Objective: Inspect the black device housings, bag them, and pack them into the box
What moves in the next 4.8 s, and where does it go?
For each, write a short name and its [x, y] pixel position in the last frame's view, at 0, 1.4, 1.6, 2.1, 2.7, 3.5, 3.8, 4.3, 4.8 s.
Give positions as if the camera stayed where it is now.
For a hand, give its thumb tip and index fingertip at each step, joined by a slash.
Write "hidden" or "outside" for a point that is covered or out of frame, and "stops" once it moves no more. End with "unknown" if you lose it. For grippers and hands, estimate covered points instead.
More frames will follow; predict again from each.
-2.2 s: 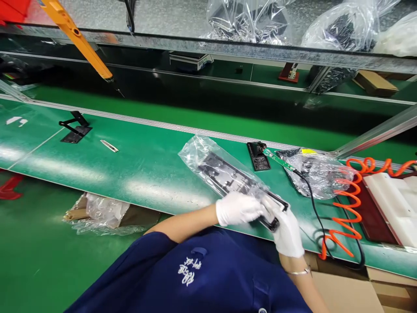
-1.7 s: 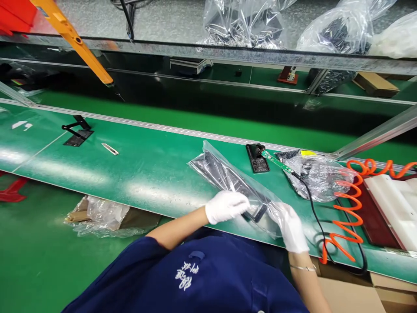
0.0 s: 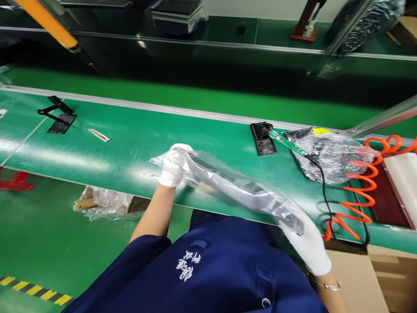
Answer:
long black device housing: [240, 190] [202, 183] [203, 183] [234, 183] [242, 190] [231, 187] [239, 191] [250, 196] [262, 201]
clear plastic bag: [235, 189] [200, 185] [201, 184] [234, 185] [240, 191] [230, 184] [207, 174] [177, 163] [165, 157]
left hand: [178, 155]/[184, 154] [159, 156]/[155, 159] [159, 156]/[156, 159] [167, 150]/[175, 158] [191, 159]/[190, 158] [184, 147]/[182, 160] [159, 135]/[168, 150] [162, 139]/[153, 132] [209, 181]/[208, 181]
right hand: [280, 221]/[280, 208] [284, 209]/[280, 206] [260, 201]/[257, 201] unknown

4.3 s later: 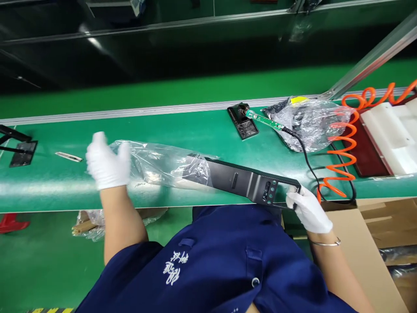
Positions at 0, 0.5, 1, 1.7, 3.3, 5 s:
long black device housing: [240, 181] [253, 183] [249, 180] [245, 180] [249, 185] [199, 164]
clear plastic bag: [158, 165] [140, 163] [133, 158] [132, 159] [146, 179] [200, 166]
left hand: [133, 144]/[120, 138] [194, 176]/[194, 176] [172, 169]/[173, 173] [169, 170]/[172, 175] [212, 181]/[211, 184] [189, 160]/[189, 159]
right hand: [285, 192]/[292, 197] [294, 196]/[301, 199] [296, 194]/[302, 197] [296, 193]/[302, 199] [293, 193]/[300, 199] [232, 192]/[219, 192]

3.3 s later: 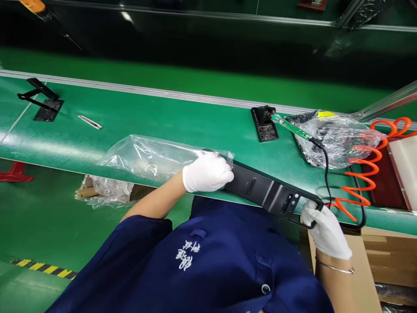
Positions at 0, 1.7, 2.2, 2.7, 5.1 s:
long black device housing: [259, 189] [216, 157] [227, 147] [228, 152] [342, 187]
clear plastic bag: [166, 160] [217, 159] [232, 152] [232, 157] [336, 188]
left hand: [227, 176]/[224, 179] [208, 150]/[207, 150] [222, 146]/[217, 143] [224, 151]/[219, 145] [322, 215]/[309, 206]
right hand: [305, 206]/[310, 213] [243, 191]/[231, 188] [283, 182]/[289, 170] unknown

